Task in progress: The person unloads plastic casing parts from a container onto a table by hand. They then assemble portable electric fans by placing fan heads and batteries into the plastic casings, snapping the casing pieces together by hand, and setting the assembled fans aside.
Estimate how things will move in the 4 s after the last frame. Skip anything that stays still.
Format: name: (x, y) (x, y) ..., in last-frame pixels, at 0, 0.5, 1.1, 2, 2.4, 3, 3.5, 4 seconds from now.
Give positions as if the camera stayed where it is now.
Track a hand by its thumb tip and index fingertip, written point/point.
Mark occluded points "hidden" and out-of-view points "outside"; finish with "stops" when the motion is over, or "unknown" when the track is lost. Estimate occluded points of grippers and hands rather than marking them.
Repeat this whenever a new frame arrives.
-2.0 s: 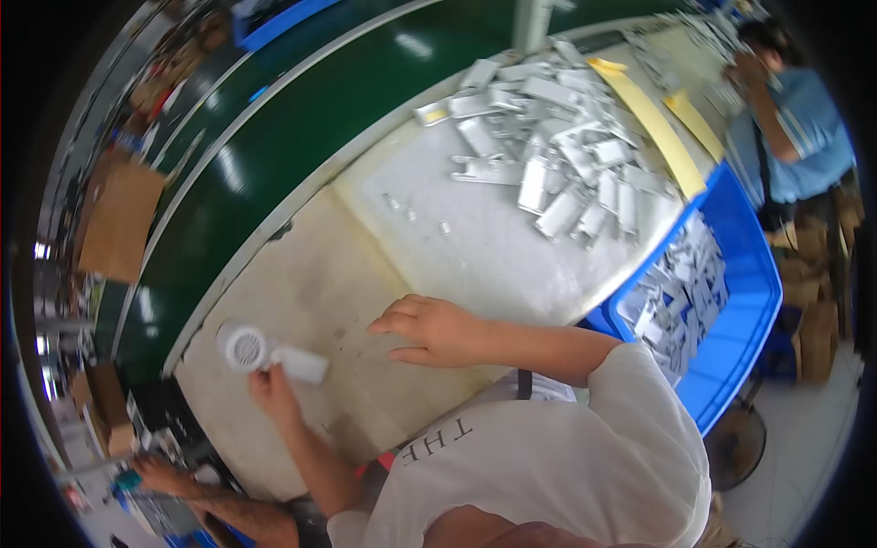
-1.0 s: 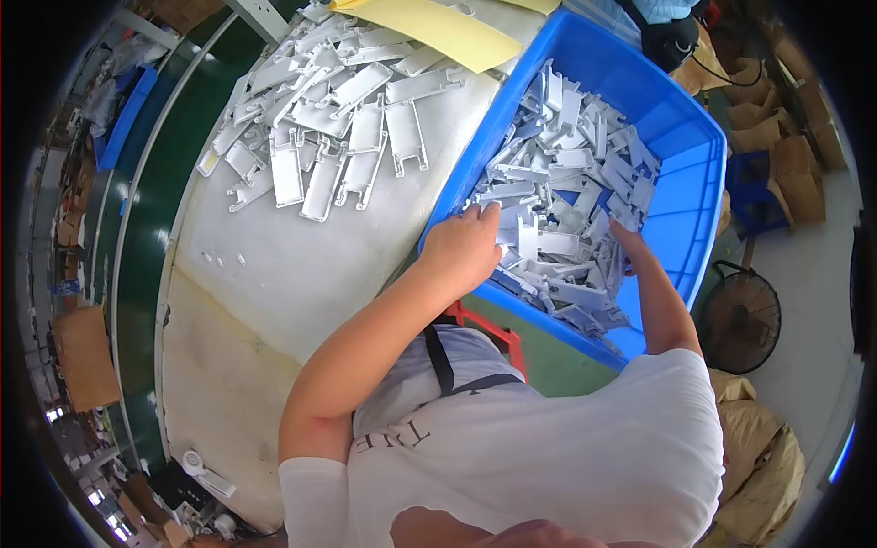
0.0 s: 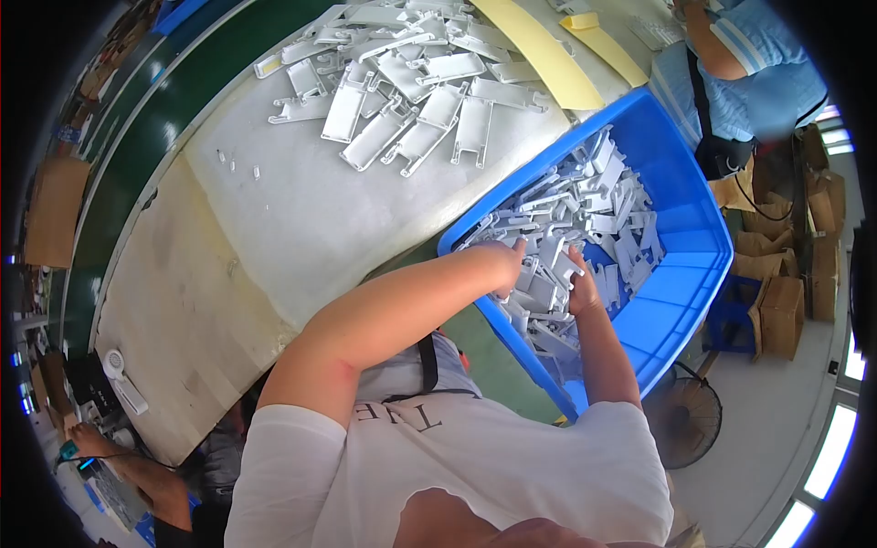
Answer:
bunch of white plastic casings: (544, 274) (555, 260) (610, 203) hidden hidden hidden hidden hidden
bunch of white plastic casings: hidden hidden hidden hidden (631, 193) (627, 187) (629, 201) (686, 182)
left hand: (498, 297)/(515, 242) (521, 285)/(564, 234) (563, 245)/(618, 217) (220, 141)/(222, 80) (618, 198)/(604, 172) (613, 194)/(590, 160) (632, 220)/(614, 188) (687, 201)/(670, 158)
right hand: (572, 248)/(549, 250) (579, 238)/(554, 236) (667, 215)/(633, 175) (602, 165)/(615, 151) (665, 230)/(673, 244) (631, 204)/(642, 209) (635, 216)/(619, 206) (690, 168)/(662, 145)

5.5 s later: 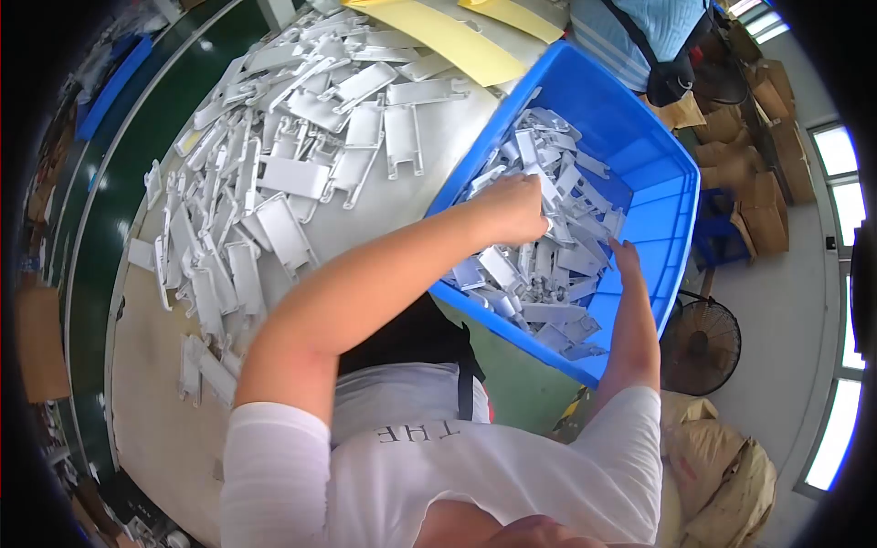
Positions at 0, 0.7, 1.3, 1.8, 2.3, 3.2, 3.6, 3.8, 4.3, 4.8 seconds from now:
bunch of white plastic casings: hidden (545, 196) (539, 203) (572, 175) (457, 6) (147, 263) hidden hidden hidden hidden
bunch of white plastic casings: hidden hidden hidden hidden hidden hidden hidden hidden (530, 243) (540, 208)
left hand: (535, 223)/(527, 189) (538, 199)/(502, 170) (545, 205)/(519, 169) (577, 190)/(557, 144) (462, 89)/outside (166, 301)/(121, 282) (175, 261)/(129, 210) (500, 255)/(508, 207) (490, 274)/(504, 216) (533, 227)/(522, 180)
right hand: (607, 236)/(623, 239) (566, 190)/(560, 198) (558, 189)/(535, 192) (593, 173)/(567, 165) (545, 25)/outside (155, 247)/(142, 201) (481, 77)/(481, 57) (574, 206)/(582, 204) (544, 244)/(533, 236) (546, 202)/(528, 196)

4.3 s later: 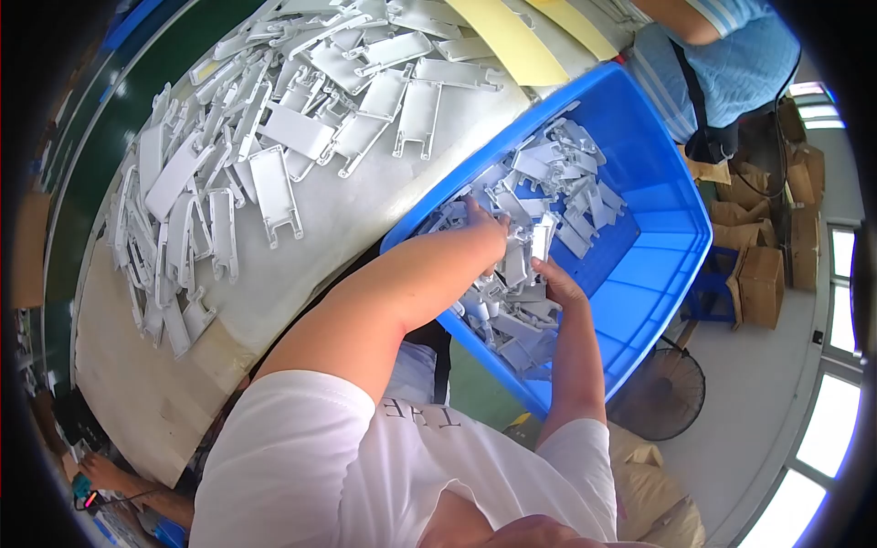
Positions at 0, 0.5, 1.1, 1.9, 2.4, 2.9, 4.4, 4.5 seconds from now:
bunch of white plastic casings: (523, 253) (543, 222) (572, 86) (199, 93) hidden hidden hidden hidden
left hand: (474, 274)/(504, 219) (531, 239)/(532, 188) (542, 190)/(563, 76) (137, 185)/(120, 143) (80, 260)/(83, 246) (97, 258)/(98, 247) stops
right hand: (536, 259)/(528, 247) (550, 217)/(534, 206) (606, 131)/(623, 84) (278, 40)/(283, 8) (211, 159)/(182, 122) (221, 219)/(196, 199) (148, 43)/(135, 50) (173, 31)/(170, 34)

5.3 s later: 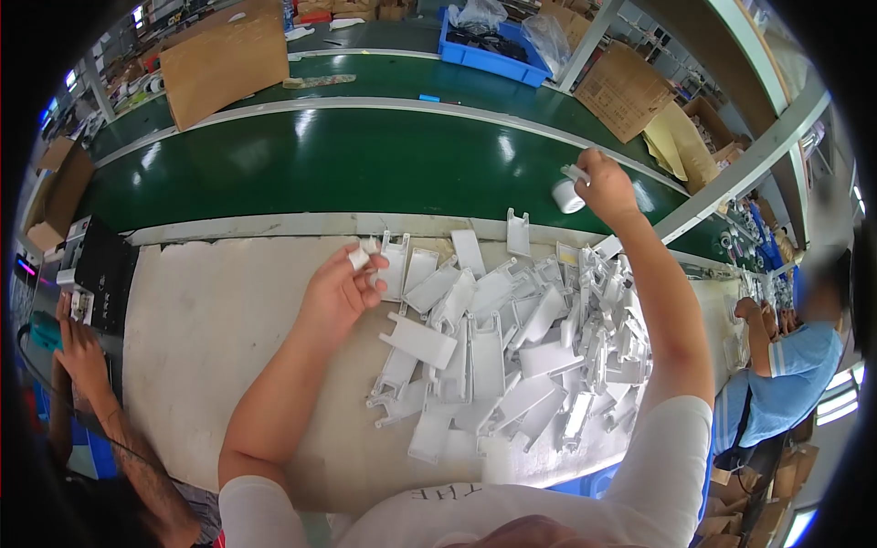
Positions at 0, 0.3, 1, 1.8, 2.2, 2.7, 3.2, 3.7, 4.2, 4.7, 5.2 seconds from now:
white handheld fan with purple battery: (571, 188) (501, 205) (488, 423) (514, 419) (509, 415) (475, 368) (445, 339) (426, 340) (433, 360) (426, 417) (415, 323)
white plastic casing cover: hidden hidden hidden hidden hidden (509, 438) (522, 442) (486, 434) (488, 416) (499, 460) (466, 353)
left hand: (359, 257)/(379, 255) (384, 243)/(452, 255) (454, 406)/(510, 400) (478, 434)/(484, 407) (486, 437)/(483, 412) (466, 373)/(488, 361) (444, 350)/(464, 315) (423, 348)/(441, 317) (444, 370)/(440, 322) (446, 426)/(434, 362) (407, 304)/(423, 287)
right hand: (583, 182)/(584, 165) (550, 252)/(554, 234) (496, 456)/(519, 370) (550, 450)/(557, 403) (538, 442)/(529, 400) (532, 419)/(525, 407) (548, 415)/(539, 391) (485, 410)/(507, 371) (477, 398)/(497, 357) (511, 440)/(501, 416) (474, 388)/(480, 373)

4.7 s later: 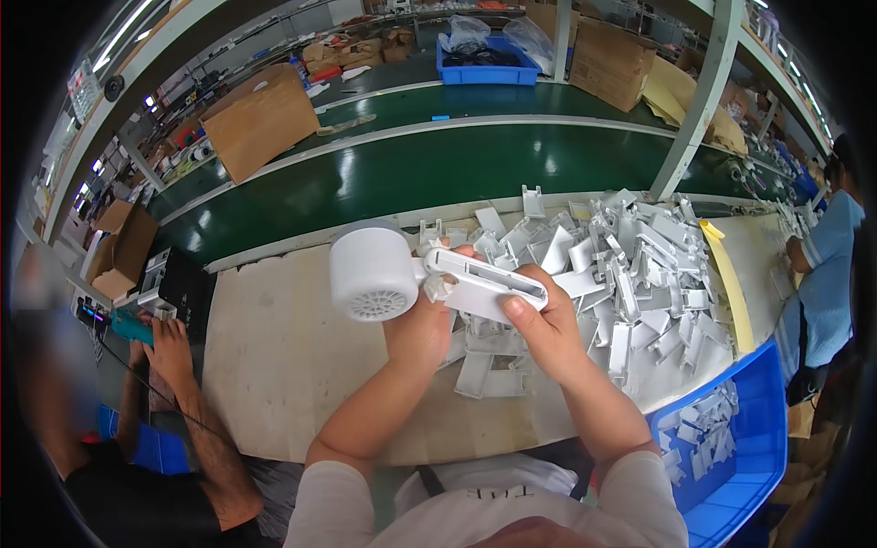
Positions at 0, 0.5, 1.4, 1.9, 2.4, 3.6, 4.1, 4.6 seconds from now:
white handheld fan with purple battery: (428, 277) (436, 252) (457, 252) (461, 259) (451, 259) (251, 294) (264, 291) (264, 291)
white plastic casing cover: (482, 297) (474, 264) (485, 264) (485, 279) (484, 280) hidden (260, 312) (260, 312)
left hand: (441, 278)/(432, 244) (429, 243)/(442, 235) (431, 244)/(454, 232) (438, 252)/(462, 239) (440, 252)/(453, 242) (249, 309)/(233, 295) (312, 377)/(333, 373) (309, 288)/(250, 246)
right hand: (503, 299)/(503, 298) (489, 296)/(497, 291) (502, 293)/(506, 299) (492, 305)/(486, 303) (489, 311)/(506, 305) (492, 321)/(495, 315) (516, 303)/(516, 291) (519, 295)/(519, 283)

